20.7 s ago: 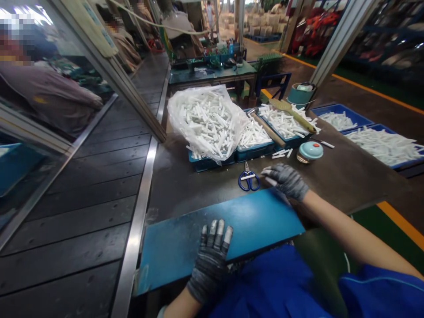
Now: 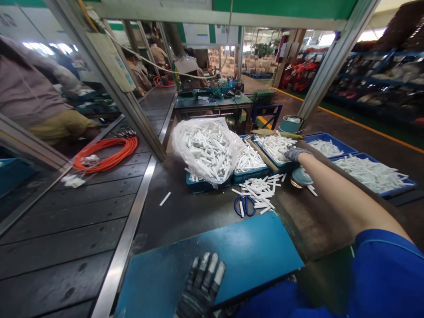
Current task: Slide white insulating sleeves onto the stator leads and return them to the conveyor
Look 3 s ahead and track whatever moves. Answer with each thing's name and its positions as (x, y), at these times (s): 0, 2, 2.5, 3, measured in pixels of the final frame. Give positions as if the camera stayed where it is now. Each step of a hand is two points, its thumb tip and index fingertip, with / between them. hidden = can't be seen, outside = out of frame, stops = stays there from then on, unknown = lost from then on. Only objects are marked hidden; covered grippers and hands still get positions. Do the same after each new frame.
left hand: (229, 297)/(225, 265) (228, 297)/(225, 266) (215, 287)/(223, 271) (218, 287)/(224, 270)

